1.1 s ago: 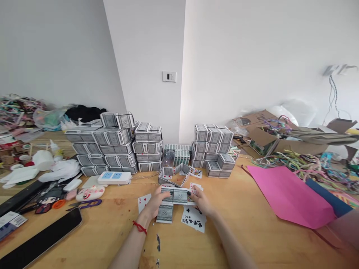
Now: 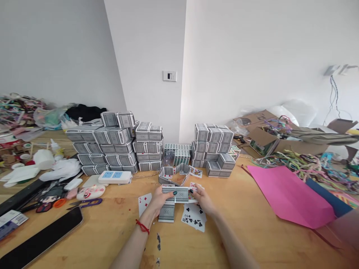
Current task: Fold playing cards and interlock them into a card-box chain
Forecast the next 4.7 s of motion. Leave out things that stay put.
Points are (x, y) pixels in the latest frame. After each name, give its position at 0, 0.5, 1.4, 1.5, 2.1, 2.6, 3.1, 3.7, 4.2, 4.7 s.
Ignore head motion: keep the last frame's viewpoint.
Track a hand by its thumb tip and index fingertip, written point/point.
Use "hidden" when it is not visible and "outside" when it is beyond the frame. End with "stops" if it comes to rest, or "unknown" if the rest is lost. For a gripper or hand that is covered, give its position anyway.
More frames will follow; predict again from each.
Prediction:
interlocked folded playing-card chain: (173, 199) (173, 199) (175, 200) (175, 201) (176, 200) (174, 200) (172, 198) (172, 198) (180, 196) (178, 186)
left hand: (176, 193)/(173, 188) (177, 193)/(174, 188) (180, 195)/(176, 190) (179, 196)/(177, 190) (178, 195)/(177, 191) (177, 195)/(177, 192) (175, 192)/(173, 190) (175, 192)/(174, 191) (178, 200)/(184, 198) (166, 184)/(169, 177)
right hand: (190, 190)/(191, 192) (189, 189)/(188, 194) (187, 192)/(190, 193) (188, 192)/(189, 193) (188, 189)/(189, 192) (190, 188)/(190, 194) (189, 190)/(193, 196) (189, 191)/(193, 196) (201, 182)/(190, 193) (191, 191)/(188, 189)

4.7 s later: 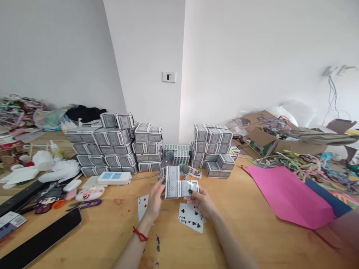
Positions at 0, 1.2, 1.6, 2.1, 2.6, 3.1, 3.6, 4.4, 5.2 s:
left hand: (166, 184)/(168, 177) (171, 191)/(171, 185) (172, 192)/(172, 186) (175, 195)/(175, 188) (176, 195)/(174, 188) (177, 196)/(174, 188) (177, 196)/(173, 188) (178, 197)/(174, 188) (178, 195)/(180, 189)

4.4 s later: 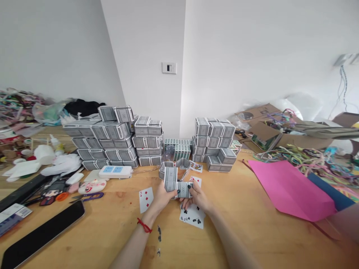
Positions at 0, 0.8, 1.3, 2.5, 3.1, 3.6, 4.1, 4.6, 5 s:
interlocked folded playing-card chain: (176, 185) (176, 184) (178, 193) stops
left hand: (178, 190)/(174, 182) (179, 188)/(180, 183) (176, 188)/(177, 178) (182, 189)/(179, 181) (183, 190)/(182, 183) (184, 191)/(184, 183) (182, 188)/(180, 183) stops
right hand: (188, 187)/(188, 189) (190, 185)/(188, 189) (194, 182)/(190, 180) (190, 185)/(188, 178) (194, 179)/(184, 177) (192, 181)/(186, 182) (191, 182)/(183, 180) (191, 184)/(187, 183) (190, 184)/(188, 179)

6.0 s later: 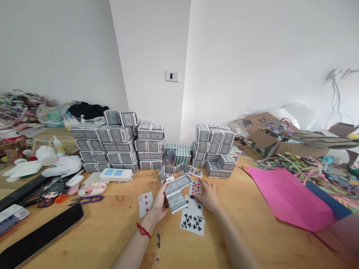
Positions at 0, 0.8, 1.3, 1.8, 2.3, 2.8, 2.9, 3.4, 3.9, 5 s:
interlocked folded playing-card chain: (177, 191) (183, 190) (178, 186) (172, 183) (170, 179) (167, 177) (167, 177) (165, 174) (164, 175) (167, 178)
ten of diamonds card: (195, 188) (202, 182) (203, 181) (202, 179) (198, 179) (187, 183) (188, 182) (190, 181) (181, 187) (184, 189)
left hand: (169, 183)/(176, 185) (175, 193)/(173, 184) (173, 188)/(166, 176) (174, 192)/(170, 183) (174, 185)/(169, 177) (169, 183)/(166, 176) (168, 183)/(166, 176) (163, 181)/(166, 176) (165, 179)/(165, 175) (170, 181)/(168, 178)
right hand: (194, 195)/(199, 179) (202, 185)/(204, 186) (208, 180)/(207, 186) (203, 182)/(203, 182) (200, 183)/(198, 185) (191, 187)/(190, 194) (192, 186)/(191, 193) (192, 186)/(191, 198) (182, 194)/(181, 208) (186, 193)/(191, 207)

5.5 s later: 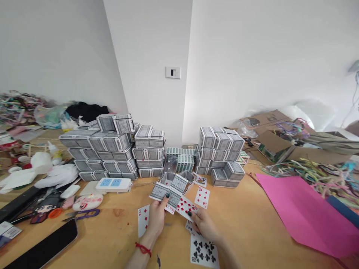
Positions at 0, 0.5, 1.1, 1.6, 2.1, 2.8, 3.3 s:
interlocked folded playing-card chain: (171, 192) (170, 193) (171, 194) (171, 198) (174, 200) (177, 204) (182, 192)
ten of diamonds card: (186, 208) (186, 209) (187, 210) (188, 211) (190, 212) (192, 214) (195, 203)
left hand: (171, 198)/(170, 195) (172, 199)/(171, 195) (171, 200)/(170, 194) (169, 202)/(169, 193) (174, 204)/(174, 195) (176, 204)/(179, 198) (175, 200)/(179, 195)
right hand: (189, 210)/(197, 231) (188, 210)/(198, 231) (187, 211)/(196, 232) (193, 205)/(193, 214) (193, 204)/(194, 216) (193, 205)/(192, 215) (199, 202)/(193, 203)

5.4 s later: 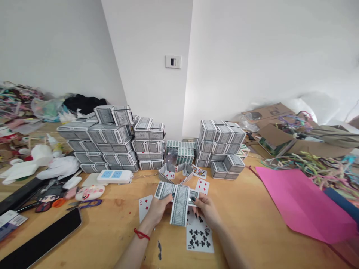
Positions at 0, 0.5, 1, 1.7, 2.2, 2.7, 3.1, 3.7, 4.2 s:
interlocked folded playing-card chain: (178, 200) (180, 201) (179, 199) (180, 201) (181, 202) (182, 203) (182, 202) (184, 203) (184, 203)
left hand: (173, 195)/(173, 190) (177, 195)/(178, 191) (176, 194)/(176, 188) (176, 194)/(178, 191) (175, 206)/(176, 188) (178, 207)/(177, 189) (178, 206)/(177, 191) stops

